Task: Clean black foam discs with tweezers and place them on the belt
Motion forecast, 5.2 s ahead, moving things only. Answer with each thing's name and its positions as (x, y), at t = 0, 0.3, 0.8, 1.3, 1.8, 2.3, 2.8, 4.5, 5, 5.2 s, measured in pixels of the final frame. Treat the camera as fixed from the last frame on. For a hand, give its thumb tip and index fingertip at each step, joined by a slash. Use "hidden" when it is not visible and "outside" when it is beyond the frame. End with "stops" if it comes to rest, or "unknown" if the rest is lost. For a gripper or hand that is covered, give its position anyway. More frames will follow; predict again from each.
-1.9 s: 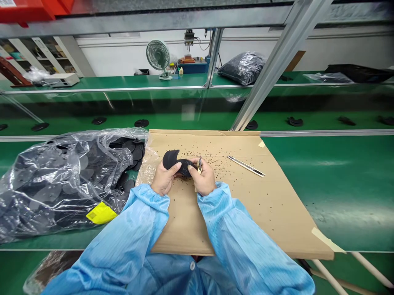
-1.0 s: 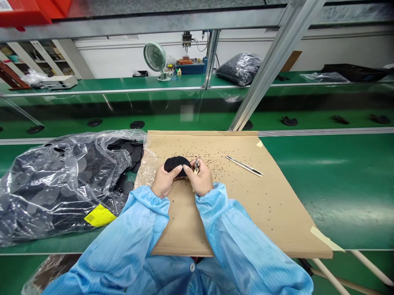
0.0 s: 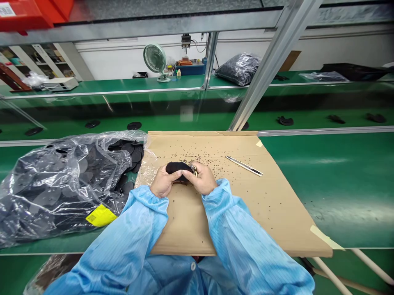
small metal cutters with cream handles: (194, 170) (191, 170) (189, 175) (197, 168) (195, 169) (197, 168) (198, 165) (206, 163) (202, 164) (202, 166)
black disc with curved piece: (179, 170) (177, 166) (177, 167) (176, 164) (176, 164) (175, 163) (159, 123) (158, 126) stops
black curved piece with stem: (245, 126) (245, 126) (245, 126) (245, 126) (245, 126) (245, 126) (245, 126) (230, 127) (211, 132) (187, 154)
left hand: (183, 171)/(182, 166) (179, 165)/(178, 161) (177, 163)/(181, 163) (179, 165)/(176, 159) (176, 163)/(176, 158) (175, 162)/(175, 157) (167, 127)/(164, 120) (228, 126)/(225, 124) (198, 138)/(195, 139) (185, 159)/(182, 159)
right hand: (182, 170)/(191, 175) (182, 169)/(184, 170) (183, 173)/(177, 169) (189, 164)/(187, 164) (186, 166)/(186, 169) (189, 163)/(189, 168) (192, 161)/(191, 165) (205, 160)/(202, 160) (196, 157)/(204, 154) (195, 159)/(197, 155)

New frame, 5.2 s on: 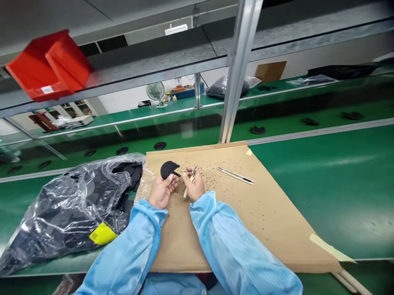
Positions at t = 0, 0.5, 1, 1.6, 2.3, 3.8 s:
small metal cutters with cream handles: (191, 179) (188, 182) (181, 183) (181, 183) (184, 182) (178, 192)
black curved piece with stem: (169, 170) (159, 176) (151, 177) (150, 177) (156, 176) (161, 185)
left hand: (174, 174)/(172, 174) (173, 177)/(173, 178) (166, 175)/(167, 177) (166, 175)/(167, 177) (166, 175)/(168, 173) (171, 179)/(171, 177)
right hand: (183, 174)/(186, 170) (179, 180)/(182, 177) (179, 185)/(175, 178) (182, 186)/(178, 181) (177, 185)/(176, 178) (184, 196)/(177, 193)

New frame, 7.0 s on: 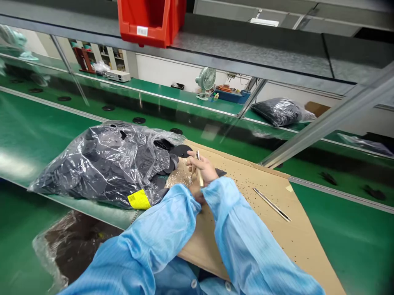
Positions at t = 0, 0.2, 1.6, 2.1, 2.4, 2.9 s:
small metal cutters with cream handles: (199, 168) (225, 175) (238, 195) (235, 194) (237, 196) (234, 197)
flat black oval disc: (183, 151) (204, 155) (218, 182) (218, 183) (220, 184) (214, 180)
right hand: (189, 158)/(188, 152) (218, 164)/(213, 156) (230, 186)/(231, 186) (227, 186)/(228, 181) (227, 188)/(230, 182) (226, 188)/(226, 181)

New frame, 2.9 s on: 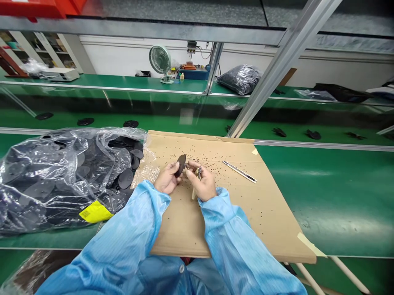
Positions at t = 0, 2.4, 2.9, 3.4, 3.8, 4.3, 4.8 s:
small metal cutters with cream handles: (198, 176) (206, 168) (201, 170) (188, 174) (188, 174) (186, 174) (191, 172)
black curved piece with stem: (180, 166) hidden (162, 126) stops
flat black oval disc: (181, 165) hidden (162, 126) stops
black curved piece with stem: hidden (214, 116) (172, 166) (169, 166) stops
left hand: (182, 163)/(182, 163) (213, 113)/(208, 112) (172, 159)/(170, 161) (174, 164)/(171, 159) (174, 164)/(171, 160) (174, 165)/(170, 161) (173, 164)/(167, 160)
right hand: (187, 171)/(188, 163) (200, 160)/(211, 157) (192, 164)/(201, 156) (184, 176)/(182, 164) (185, 178)/(182, 168) (188, 178)/(183, 168) (189, 176)/(185, 166)

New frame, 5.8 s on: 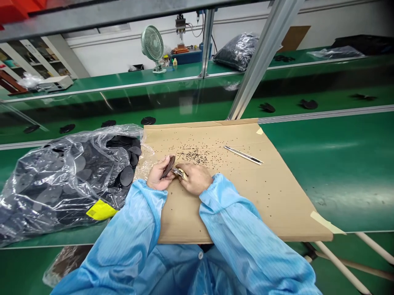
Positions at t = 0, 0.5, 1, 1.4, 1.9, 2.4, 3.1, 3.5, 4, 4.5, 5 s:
small metal cutters with cream handles: (181, 173) (180, 173) (180, 175) (194, 161) (181, 172) (182, 173) (195, 167) (202, 159) (182, 146) (163, 134) (192, 158)
black curved piece with stem: (169, 166) (169, 167) (169, 170) (169, 161) (171, 165) (172, 167) (165, 163) (167, 151) (167, 154) (166, 156) (173, 160)
flat black oval disc: hidden hidden hidden hidden hidden hidden hidden hidden hidden (148, 137) (173, 156)
left hand: (172, 156)/(174, 156) (173, 157)/(175, 157) (174, 158)/(174, 159) (169, 154)/(172, 153) (173, 157)/(175, 156) (174, 157)/(176, 157) (168, 157)/(172, 154) (167, 152)/(166, 153) unknown
right hand: (182, 176)/(176, 170) (182, 177)/(177, 173) (185, 179)/(179, 176) (188, 164)/(186, 156) (184, 176)/(178, 168) (186, 177)/(181, 172) (186, 167)/(179, 162) (194, 154)/(189, 154) (137, 159)/(138, 153) (154, 140)/(153, 134) (183, 158)/(183, 154)

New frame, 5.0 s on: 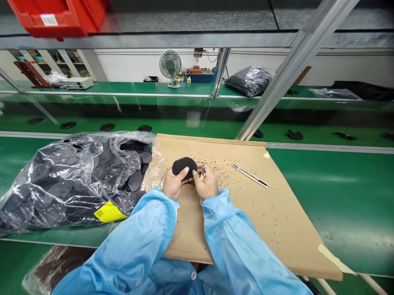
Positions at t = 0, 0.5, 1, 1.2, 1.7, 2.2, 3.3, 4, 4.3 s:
small metal cutters with cream handles: (203, 171) (206, 173) (204, 173) (203, 173) (202, 177) (197, 181) (220, 176) (218, 176) (210, 173)
black curved piece with stem: (258, 134) (258, 134) (258, 134) (258, 134) (258, 134) (258, 134) (258, 134) (239, 123) (223, 126)
left hand: (190, 167)/(187, 164) (194, 173)/(192, 167) (188, 168)/(187, 164) (184, 168)/(186, 167) (187, 170)/(188, 170) (188, 169)/(187, 172) (233, 131)/(230, 128) (231, 126)/(228, 124) (208, 125)/(202, 126)
right hand: (195, 171)/(194, 166) (193, 171)/(196, 167) (192, 170)/(194, 167) (193, 172)/(192, 168) (194, 174)/(191, 169) (194, 176)/(188, 168) (217, 168)/(214, 167) (210, 168)/(211, 168) (202, 165)/(211, 162)

